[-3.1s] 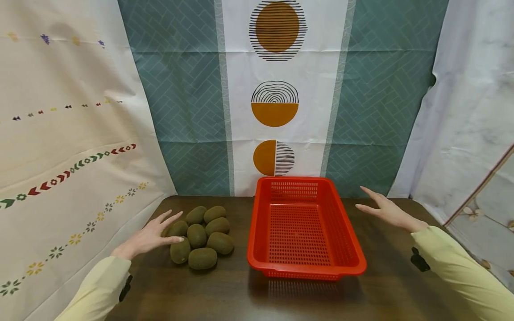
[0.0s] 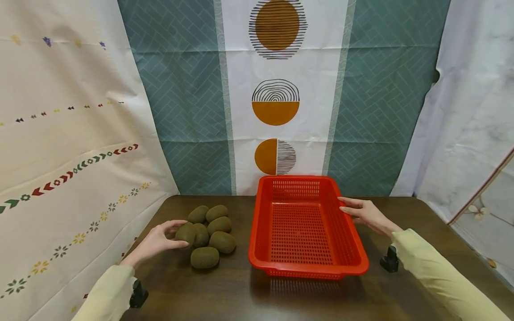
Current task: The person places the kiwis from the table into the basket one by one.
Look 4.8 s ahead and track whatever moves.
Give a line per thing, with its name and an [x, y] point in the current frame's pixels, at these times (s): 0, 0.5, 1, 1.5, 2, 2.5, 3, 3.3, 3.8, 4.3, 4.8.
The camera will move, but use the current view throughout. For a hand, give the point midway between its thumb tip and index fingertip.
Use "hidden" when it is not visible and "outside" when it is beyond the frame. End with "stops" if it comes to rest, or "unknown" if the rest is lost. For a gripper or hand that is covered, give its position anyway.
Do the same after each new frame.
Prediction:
brown kiwi: [186, 235] [201, 223] [221, 211] [244, 205] [272, 209] [298, 217] [316, 234] [324, 246] [325, 256] stops
left hand: [184, 233] [199, 221] [219, 210] [242, 203] [272, 209] [298, 217] [317, 233] [323, 244] [324, 255] stops

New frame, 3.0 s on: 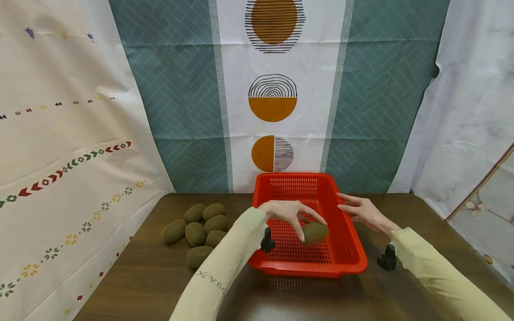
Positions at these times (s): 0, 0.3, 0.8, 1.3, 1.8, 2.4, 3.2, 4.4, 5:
brown kiwi: [314, 233] [322, 244] [323, 254] [322, 257] stops
left hand: [315, 232] [321, 243] [322, 254] [320, 259] [320, 257] [317, 238] [273, 209] [190, 208] [166, 220]

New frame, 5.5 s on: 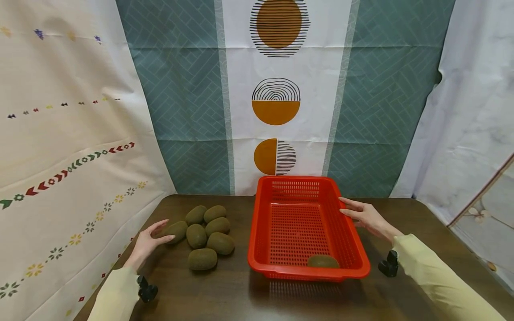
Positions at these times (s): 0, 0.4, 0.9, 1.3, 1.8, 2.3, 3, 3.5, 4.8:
brown kiwi: [175, 232] [175, 232] [173, 233] [165, 233] [179, 223] [202, 210] [251, 202] [280, 203] [320, 221]
left hand: [167, 228] [169, 230] [165, 232] [157, 230] [170, 221] [195, 208] [245, 200] [275, 201] [316, 219]

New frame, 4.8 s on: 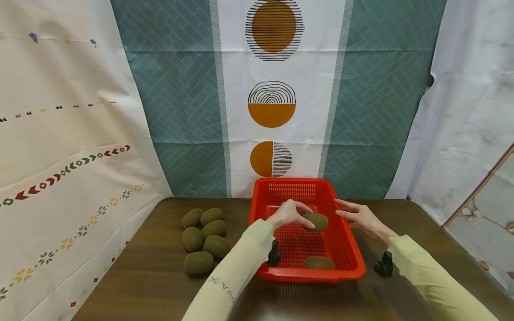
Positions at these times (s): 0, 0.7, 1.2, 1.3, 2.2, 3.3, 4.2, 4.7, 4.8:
brown kiwi: [316, 222] [318, 239] [317, 246] stops
left hand: [312, 220] [314, 235] [314, 242] [314, 242] [311, 233] [250, 203] [193, 225] [185, 232] [186, 234]

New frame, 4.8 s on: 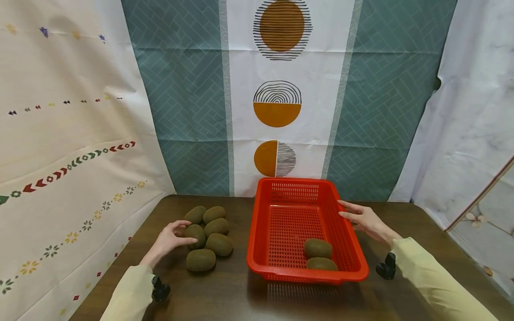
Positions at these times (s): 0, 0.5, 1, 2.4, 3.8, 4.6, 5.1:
brown kiwi: [195, 236] [195, 236] [193, 236] [239, 204] [295, 245] [290, 259] [289, 260]
left hand: [190, 231] [192, 233] [189, 233] [235, 203] [295, 244] [291, 258] [291, 259]

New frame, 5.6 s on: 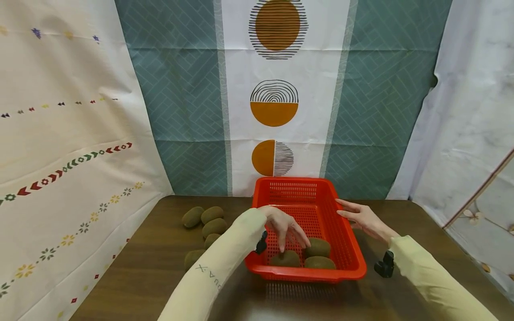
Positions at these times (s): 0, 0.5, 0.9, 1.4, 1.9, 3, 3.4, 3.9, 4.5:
left hand: [295, 249] [293, 222] [270, 202] [225, 186] [190, 197] [185, 214] [185, 217] [185, 219] [178, 216]

